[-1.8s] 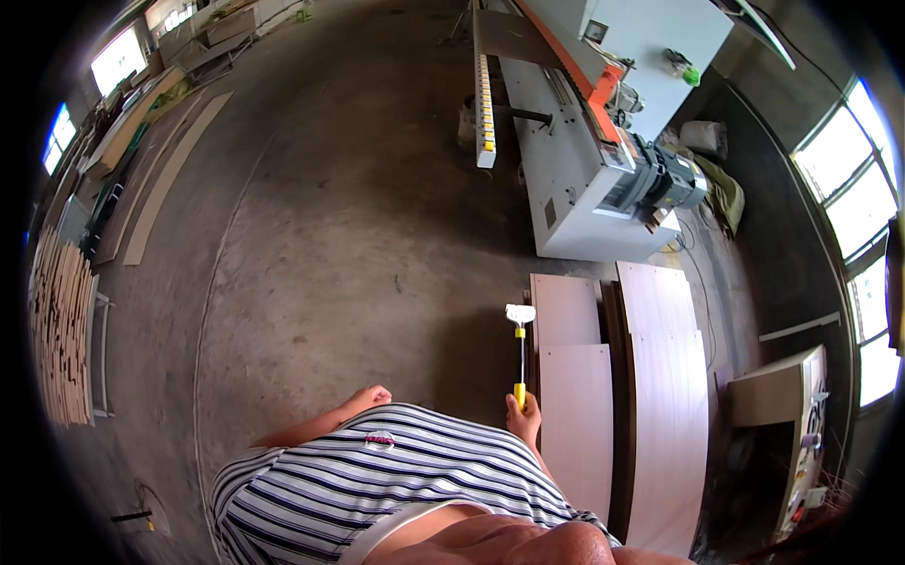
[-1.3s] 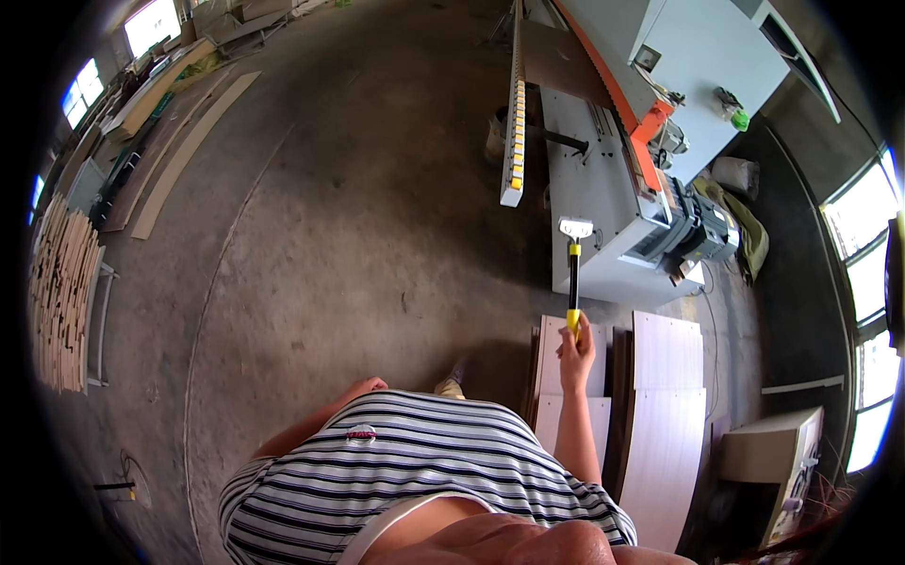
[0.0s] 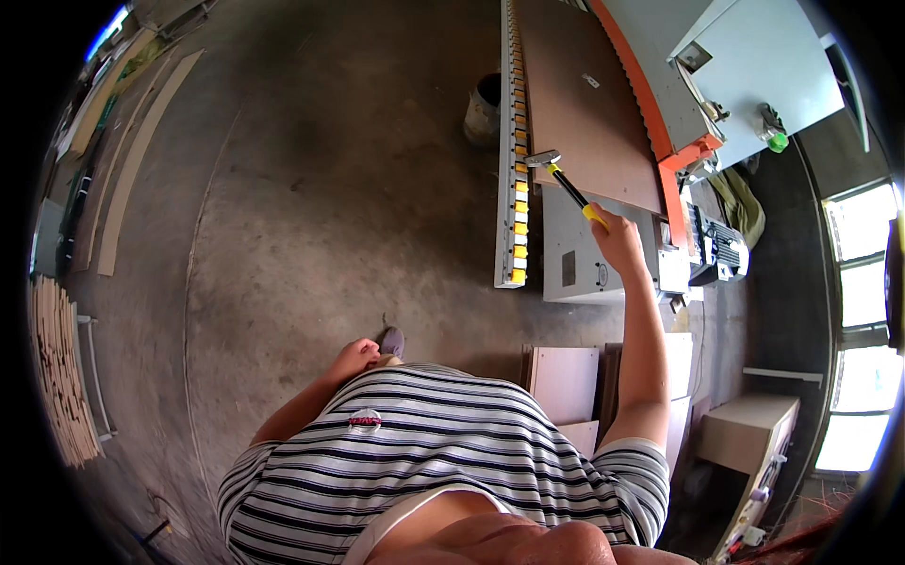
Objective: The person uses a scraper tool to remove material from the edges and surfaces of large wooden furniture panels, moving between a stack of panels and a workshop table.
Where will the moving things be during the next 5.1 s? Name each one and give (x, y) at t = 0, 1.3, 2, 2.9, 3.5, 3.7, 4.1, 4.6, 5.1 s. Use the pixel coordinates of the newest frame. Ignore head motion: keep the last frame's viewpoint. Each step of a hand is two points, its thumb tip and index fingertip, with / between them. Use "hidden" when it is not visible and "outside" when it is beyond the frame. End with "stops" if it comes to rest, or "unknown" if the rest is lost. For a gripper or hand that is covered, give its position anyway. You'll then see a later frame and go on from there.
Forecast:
yellow and black scraper: (567, 186) (560, 152) (561, 188) (713, 339) (680, 434) (664, 450) (638, 468) (613, 534) (552, 546)
wide wooden panel with white label: (584, 99) (584, 99) (584, 99) (613, 358) (587, 435) (576, 478) (570, 504) (572, 545) (552, 518)
left hand: (375, 348)/(376, 350) (378, 335)/(380, 338) (403, 346)/(404, 350) (529, 335)/(525, 346) (496, 411)/(499, 422) (464, 418)/(469, 428) (443, 347)/(452, 351) (474, 448)/(477, 448) (487, 470)/(470, 464)
right hand: (595, 223)/(593, 205) (580, 181)/(580, 167) (583, 222)/(584, 202) (684, 364)/(692, 369) (657, 447)/(654, 454) (641, 464)/(637, 470) (610, 485)/(610, 489) (591, 547)/(591, 553) (531, 554)/(535, 559)

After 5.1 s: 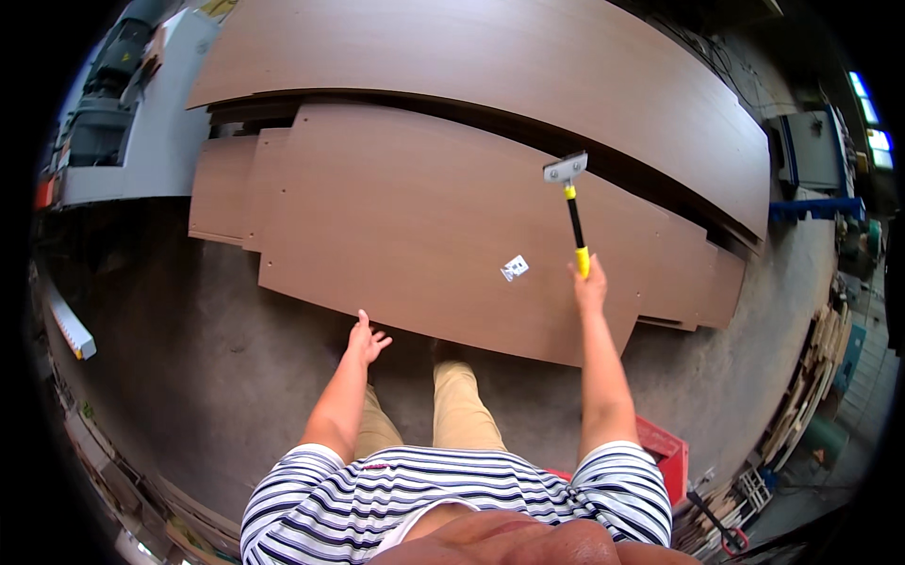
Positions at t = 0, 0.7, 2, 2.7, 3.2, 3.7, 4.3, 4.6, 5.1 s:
yellow and black scraper: (574, 216) (591, 238) (266, 312) (240, 291) (213, 311) (278, 305) (187, 281) (68, 289) (63, 273)
left hand: (360, 310)/(367, 319) (397, 306)/(403, 307) unknown
right hand: (570, 262)/(589, 255) (568, 279)/(587, 275) (310, 362)/(323, 359) (290, 333)/(307, 325) (262, 347)/(281, 334) (324, 344)/(348, 332) (232, 296)/(217, 273) (83, 279)/(74, 268) (63, 260)/(61, 246)

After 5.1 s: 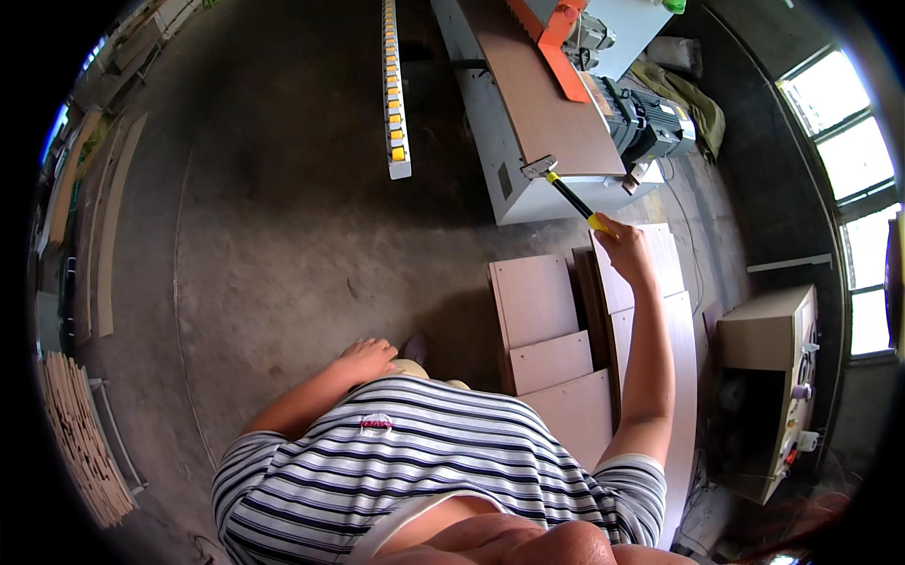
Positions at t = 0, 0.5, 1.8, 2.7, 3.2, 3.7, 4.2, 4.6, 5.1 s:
yellow and black scraper: (567, 194) (563, 191) (560, 208) (513, 77) (585, 68) (674, 327) (662, 394) (621, 481) (621, 518)
long narrow wooden panel: (540, 92) (540, 92) (602, 250) (565, 168) (578, 182) (587, 262) (575, 349) (534, 432) (539, 480)
left hand: (392, 370)/(389, 358) (431, 378)/(428, 364) (567, 300)/(569, 311) (548, 204)/(551, 224) (536, 188)/(541, 204) (538, 221)/(542, 245) (525, 286)/(533, 299) (481, 398)/(487, 403) (509, 455)/(512, 457)
right hand: (598, 233)/(600, 214) (593, 224)/(590, 208) (586, 240)/(585, 227) (533, 96)/(533, 92) (589, 104)/(595, 101) (665, 353)/(662, 359) (644, 419)/(641, 428) (595, 505)/(593, 511) (596, 536)/(596, 542)

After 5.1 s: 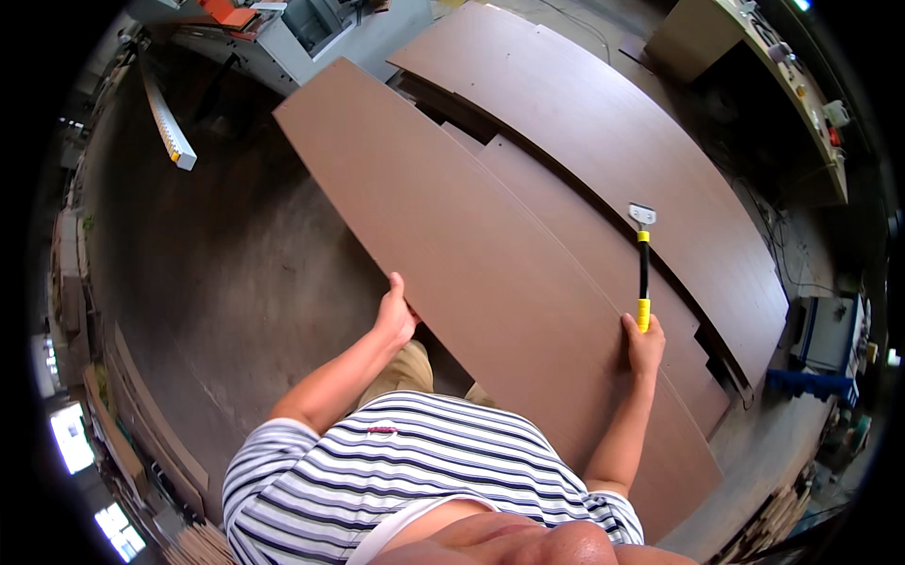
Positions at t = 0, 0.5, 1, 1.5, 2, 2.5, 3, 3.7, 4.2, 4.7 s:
yellow and black scraper: (643, 268) (681, 257) (597, 330) (537, 319) (469, 255) (396, 190) (345, 152) (350, 162) (350, 104) (227, 61)
long narrow wooden panel: (502, 290) (569, 287) (493, 194) stops
left hand: (392, 272)/(417, 276) (491, 285)/(510, 289) (488, 315)/(488, 320) (451, 383)/(452, 388) (419, 378)/(424, 381) (372, 382)/(380, 385) (347, 337)/(356, 337) (219, 167)/(226, 161) (269, 286)/(259, 281) (265, 279)/(267, 272)
right hand: (628, 316)/(640, 326) (672, 298)/(682, 303) (602, 362)/(611, 364) (564, 344)/(564, 328) (493, 276)/(497, 263) (413, 203)/(422, 196) (373, 181)/(381, 173) (403, 188)/(405, 170) (383, 132)/(381, 113) (245, 61)/(244, 51)

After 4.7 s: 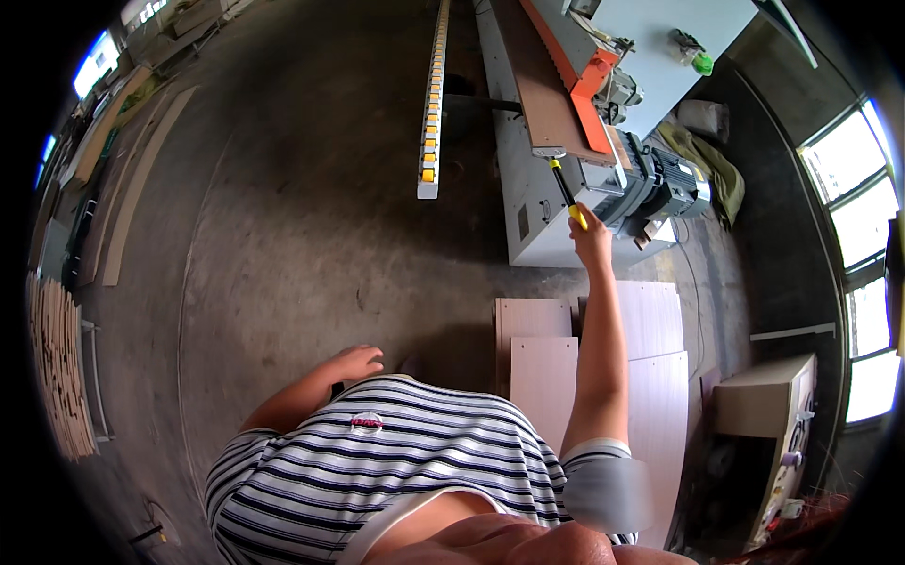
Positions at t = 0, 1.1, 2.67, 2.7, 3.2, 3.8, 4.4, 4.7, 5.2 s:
yellow and black scraper: (563, 186) (550, 166) (554, 175) (551, 170) (539, 123) (523, 72) (666, 356) (669, 381) (629, 456)
long narrow wooden panel: (544, 88) (544, 88) (544, 88) (544, 88) (561, 148) (555, 143) (621, 252) (623, 311) (556, 403)
left hand: (381, 370)/(382, 358) (412, 370)/(410, 360) (531, 271)/(534, 288) (543, 269)/(547, 286) (552, 243)/(552, 256) (550, 235)/(550, 248) (541, 252)/(543, 276) (543, 273)/(544, 299) (494, 349)/(497, 368)
right hand: (574, 218)/(581, 202) (564, 191)/(564, 180) (570, 205)/(573, 190) (568, 203)/(572, 188) (554, 145)/(556, 137) (534, 83)/(537, 82) (647, 383)/(645, 395) (645, 407)/(640, 427) (601, 477)/(591, 493)

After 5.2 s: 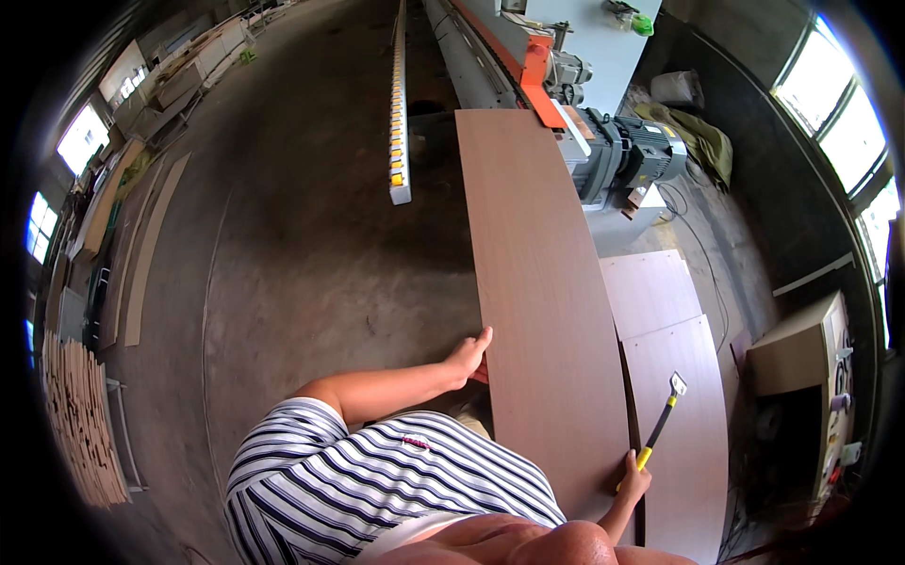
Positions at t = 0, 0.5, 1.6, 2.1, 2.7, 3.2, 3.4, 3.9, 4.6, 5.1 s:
yellow and black scraper: (660, 422) (612, 498) (585, 557) (586, 558) (551, 534) (544, 508) (544, 483) (534, 397) (571, 470) (593, 529)
long narrow wooden panel: (552, 360) (535, 486) (574, 515) (577, 512) (576, 491) stops
left hand: (488, 326)/(498, 348) (446, 422)/(453, 438) (514, 488)/(502, 489) (526, 489)/(519, 493) (483, 511)/(479, 508) (439, 526)/(437, 528) (433, 520)/(433, 523) (415, 503)/(418, 506) (413, 500)/(416, 504) (429, 509)/(427, 513)
right hand: (634, 451)/(627, 471) (584, 527)/(578, 541) (559, 562)/outside (560, 560)/outside (537, 559)/(547, 558) (546, 538)/(552, 525) (547, 513)/(552, 499) (542, 425)/(545, 414) (561, 500)/(573, 487) (579, 554)/(590, 545)

